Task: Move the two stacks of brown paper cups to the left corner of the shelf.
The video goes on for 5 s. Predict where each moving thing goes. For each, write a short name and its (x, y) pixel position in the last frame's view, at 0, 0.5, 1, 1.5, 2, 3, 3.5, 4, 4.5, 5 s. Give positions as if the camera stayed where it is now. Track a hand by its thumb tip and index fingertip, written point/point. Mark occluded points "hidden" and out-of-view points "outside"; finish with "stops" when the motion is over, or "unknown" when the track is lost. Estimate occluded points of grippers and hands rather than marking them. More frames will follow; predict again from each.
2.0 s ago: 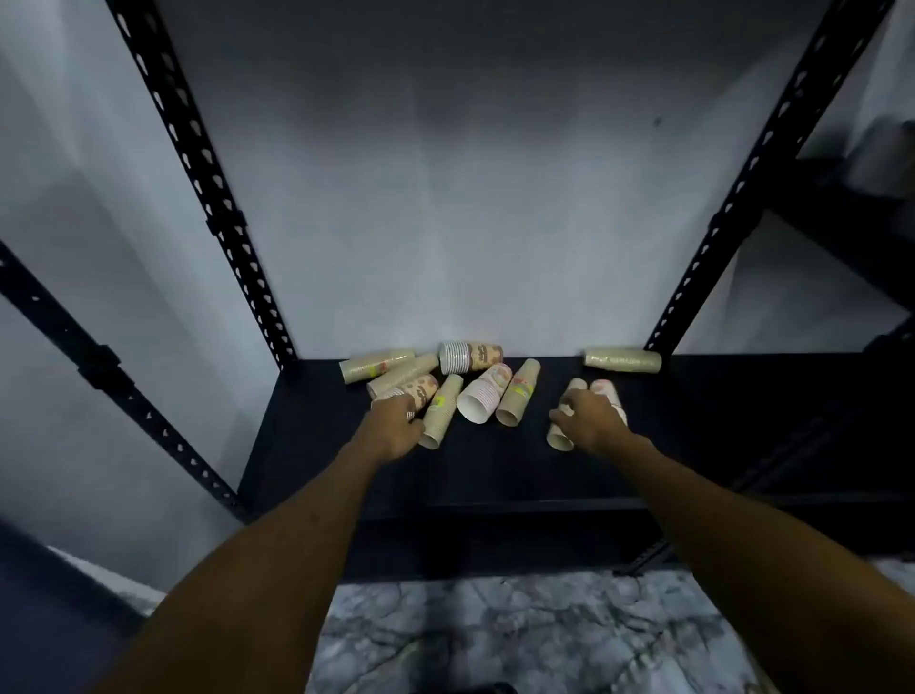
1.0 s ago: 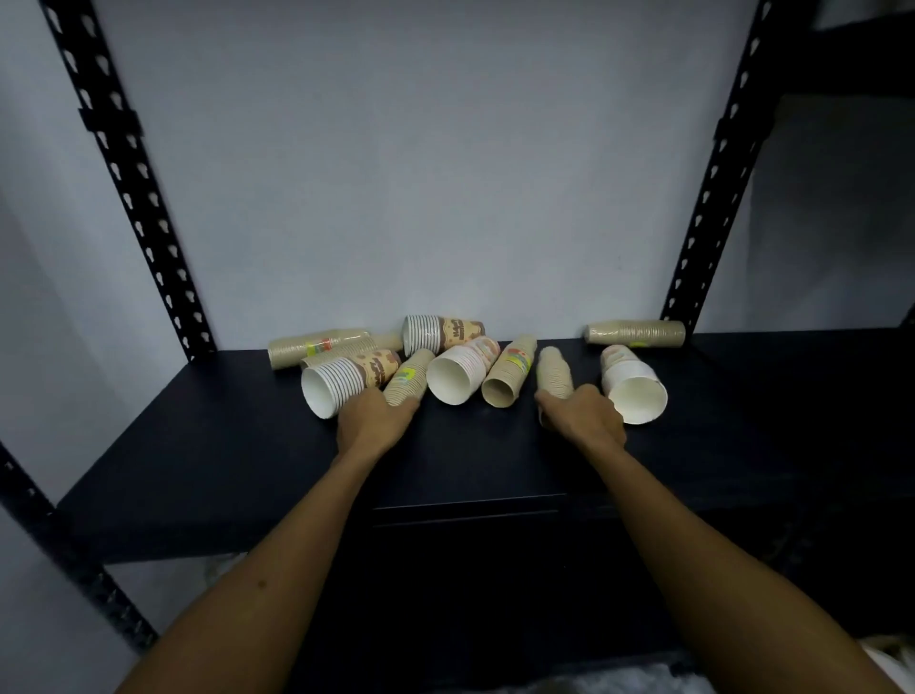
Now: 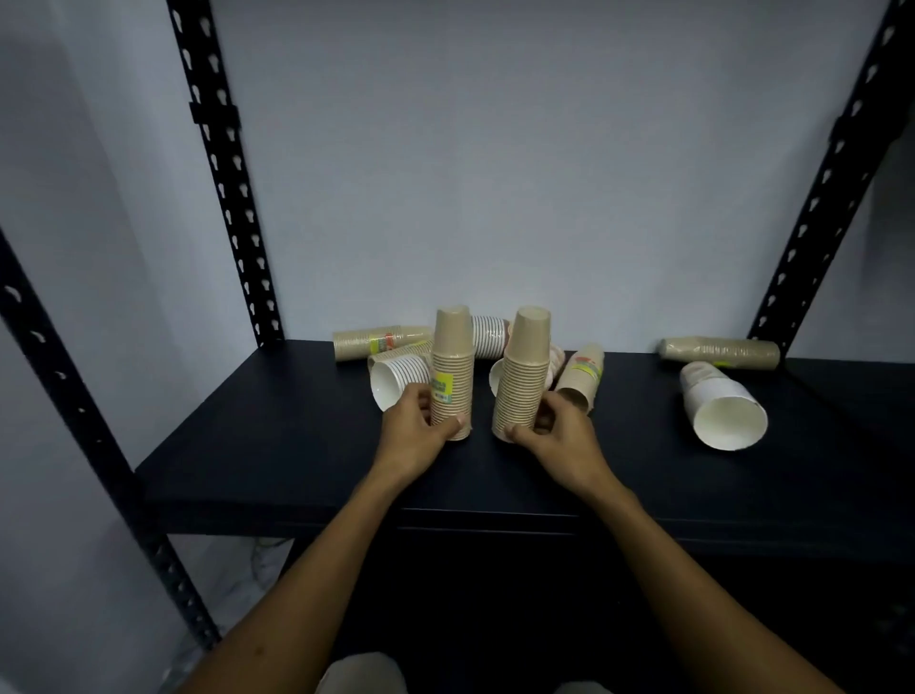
stack of brown paper cups: (452, 372) (455, 369) (456, 372) (457, 372) (458, 372) (462, 374) (462, 376) (461, 378) (360, 391) (260, 370)
stack of brown paper cups: (522, 373) (504, 371) (507, 374) (505, 375) (514, 375) (514, 375) (511, 375) (505, 378) (406, 387) (306, 361)
left hand: (464, 418)/(438, 391) (478, 429)/(445, 390) (465, 425)/(447, 387) (469, 424)/(448, 391) (460, 423)/(449, 385) (464, 423)/(451, 394) (463, 424)/(449, 392) (462, 427)/(449, 396) (367, 447)/(353, 413) (274, 419)/(257, 394)
right hand: (508, 431)/(515, 400) (510, 425)/(509, 372) (487, 423)/(507, 383) (493, 417)/(518, 369) (513, 415)/(533, 372) (514, 416)/(525, 378) (512, 415)/(521, 380) (506, 420)/(511, 380) (413, 427)/(416, 391) (313, 396)/(321, 364)

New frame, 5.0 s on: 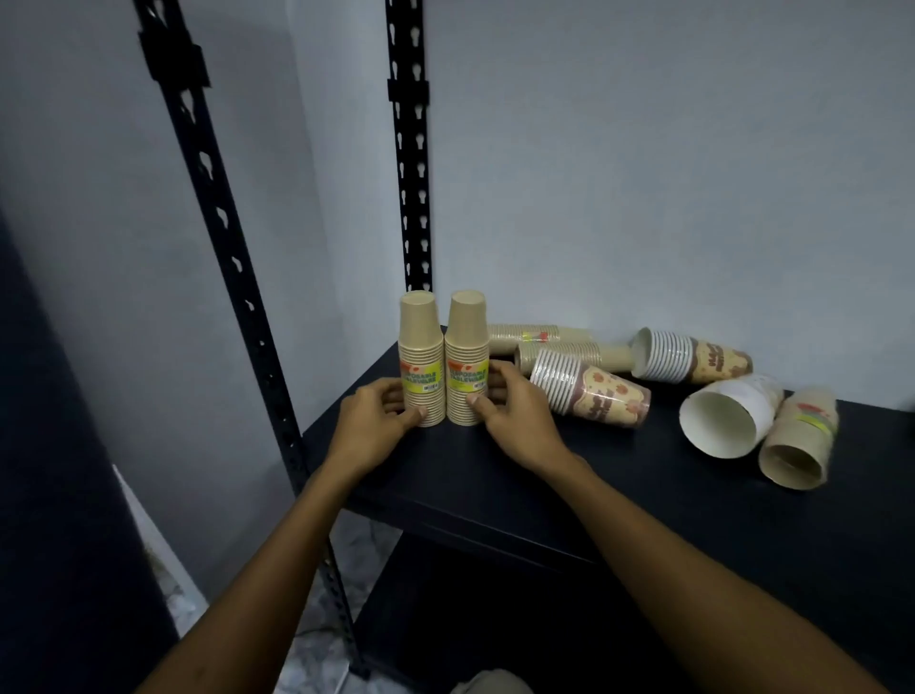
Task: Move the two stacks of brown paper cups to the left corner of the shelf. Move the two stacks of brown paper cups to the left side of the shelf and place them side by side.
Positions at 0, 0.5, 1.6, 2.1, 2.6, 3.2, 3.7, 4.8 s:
stack of brown paper cups: (420, 359) (390, 340) stops
stack of brown paper cups: (466, 358) (434, 334) stops
stack of brown paper cups: (575, 355) (575, 355) (575, 355) (575, 355) (575, 355) (575, 355) (591, 363) (626, 392)
stack of brown paper cups: (799, 439) (799, 439) (799, 439) (799, 439) (799, 439) (799, 439) (809, 439) (767, 420)
stack of brown-patterned paper cups: (590, 391) (590, 391) (590, 391) (590, 391) (590, 391) (590, 391) (590, 391) (638, 418)
left hand: (427, 411)/(413, 382) (400, 387)/(381, 366) (402, 384)/(381, 363) (400, 386)/(379, 364) (386, 404)/(367, 389) (553, 358)/(558, 344) (588, 365)/(576, 352) (632, 413)/(605, 364)
right hand: (468, 396)/(478, 362) (439, 369)/(444, 339) (441, 373)/(444, 345) (441, 374)/(447, 343) (457, 414)/(455, 386) (652, 482)/(641, 471) (810, 409)/(828, 454) (736, 465)/(790, 411)

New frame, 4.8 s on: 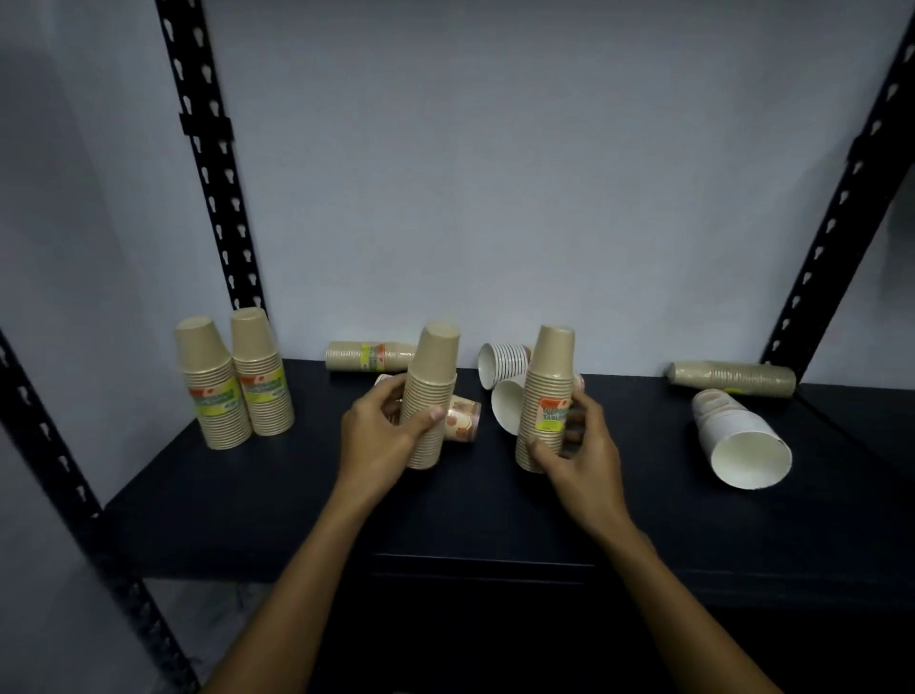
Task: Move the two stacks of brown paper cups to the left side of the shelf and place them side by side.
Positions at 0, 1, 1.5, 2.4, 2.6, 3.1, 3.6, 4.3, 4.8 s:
stack of brown paper cups: (429, 395) (443, 379) (454, 384) (467, 386) (468, 384) (467, 385) (453, 388) (263, 409) (221, 407)
stack of brown paper cups: (546, 399) (519, 384) (515, 394) (512, 393) (511, 390) (511, 391) (495, 398) (314, 401) (271, 393)
stack of brown-patterned paper cups: (452, 416) (415, 378) (415, 404) stops
stack of pink rainbow-patterned paper cups: (512, 402) (547, 386) stops
left hand: (443, 413)/(419, 374) (456, 433)/(441, 384) (461, 441)/(455, 403) (485, 448)/(462, 414) (484, 448)/(462, 414) (470, 442)/(462, 419) (462, 444)/(449, 406) (283, 467)/(260, 426) (250, 461)/(214, 428)
right hand: (530, 440)/(560, 390) (506, 429)/(524, 395) (506, 446)/(523, 407) (504, 446)/(512, 414) (503, 445)/(518, 417) (509, 446)/(514, 417) (497, 455)/(495, 424) (323, 461)/(324, 422) (281, 449)/(285, 409)

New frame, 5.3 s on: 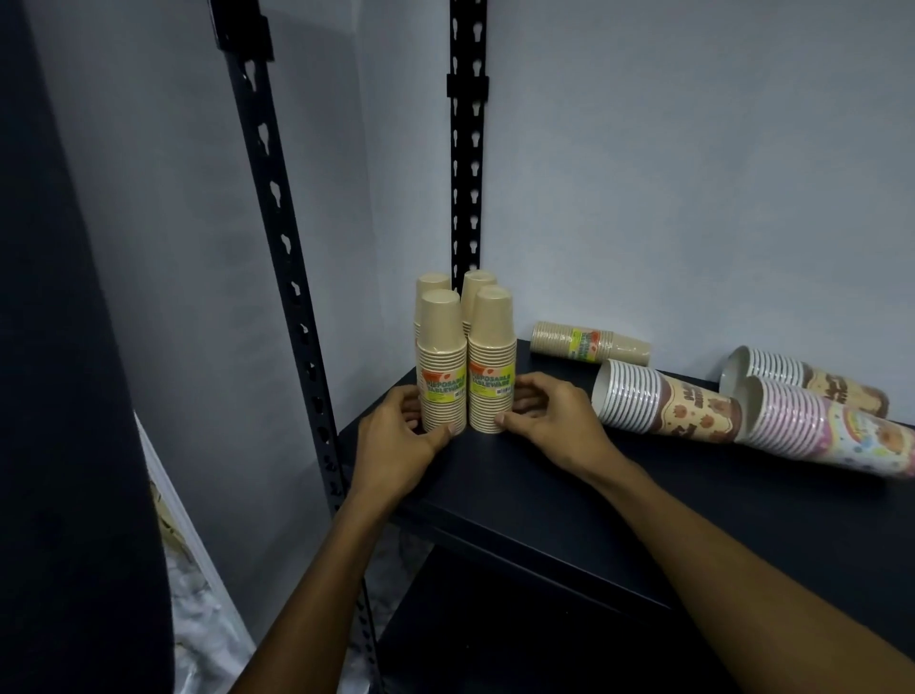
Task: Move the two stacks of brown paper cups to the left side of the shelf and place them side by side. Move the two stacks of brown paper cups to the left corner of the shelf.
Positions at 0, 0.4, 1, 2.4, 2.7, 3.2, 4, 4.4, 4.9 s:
stack of brown paper cups: (590, 345) (590, 345) (590, 345) (590, 345) (590, 345) (590, 345) (595, 346) (639, 322) outside
left hand: (457, 424)/(426, 384) (446, 424)/(424, 389) (443, 421)/(425, 387) (446, 421)/(427, 387) (437, 435)/(418, 409) (563, 438)/(561, 418) (576, 358)/(580, 328) (630, 345)/(617, 317) outside
right hand: (494, 421)/(502, 382) (495, 415)/(501, 381) (495, 414)/(498, 382) (492, 414)/(498, 381) (510, 441)/(506, 400) (659, 500)/(646, 487) (769, 352)/(756, 343) (771, 343)/(770, 331) outside

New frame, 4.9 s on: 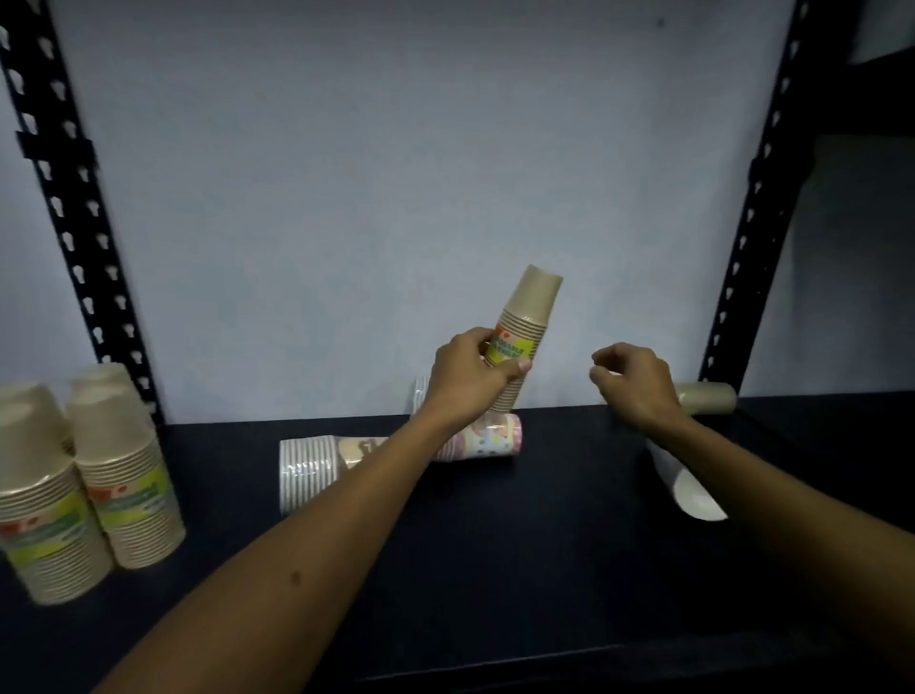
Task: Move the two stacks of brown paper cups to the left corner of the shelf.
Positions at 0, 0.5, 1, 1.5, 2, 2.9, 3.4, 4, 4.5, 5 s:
stack of brown paper cups: (519, 339) (591, 388) (589, 380) (591, 392) (558, 428) (348, 454) (365, 433) (372, 437) stops
stack of brown paper cups: (693, 398) (670, 396) (664, 396) (762, 374) (693, 337) (439, 435) (430, 430) stops
left hand: (530, 359)/(510, 337) (611, 410)/(581, 388) (608, 418)/(584, 382) (607, 443)/(583, 406) (581, 489)/(551, 445) (379, 524)/(349, 472) (388, 496)/(365, 445) (390, 499)/(372, 450) stops
right hand: (594, 367)/(594, 355) (719, 405)/(713, 389) (704, 418)/(695, 386) (751, 407)/(757, 393) (685, 383)/(699, 338) (454, 475)/(448, 431) (442, 469)/(440, 429) (427, 482)/(438, 442) stops

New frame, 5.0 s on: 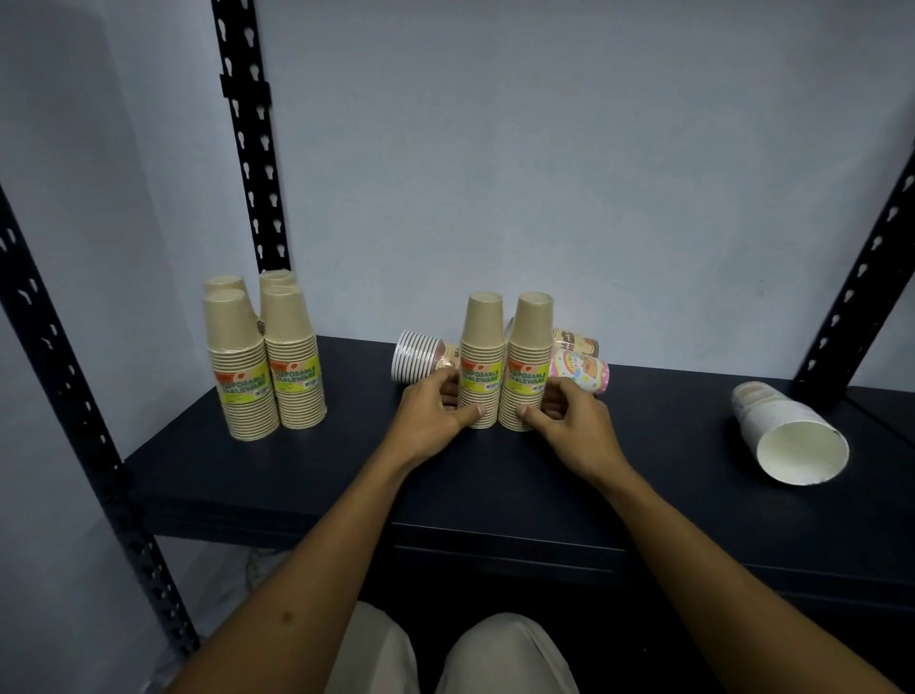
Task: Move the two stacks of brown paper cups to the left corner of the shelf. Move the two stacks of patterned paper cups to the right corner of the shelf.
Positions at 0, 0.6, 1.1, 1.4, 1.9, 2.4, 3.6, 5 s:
stack of brown paper cups: (480, 361) (416, 376) (267, 395) (234, 397) stops
stack of brown paper cups: (526, 362) (465, 375) (327, 384) (295, 382) stops
stack of brown-patterned paper cups: (432, 361) (432, 361) (432, 361) (432, 361) (432, 361) (432, 361) (432, 361) (459, 356)
left hand: (487, 409)/(474, 371) (422, 428)/(407, 389) (286, 454)/(260, 411) (254, 456)/(229, 416) (252, 454)/(232, 412) (258, 456)/(233, 413) (365, 488)/(360, 495) (452, 384)/(457, 332)
right hand: (519, 406)/(532, 379) (461, 426)/(471, 396) (326, 438)/(340, 403) (298, 437)/(312, 403) (311, 452)/(315, 410) (314, 449)/(317, 408) (466, 470)/(464, 464) (570, 391)/(585, 345)

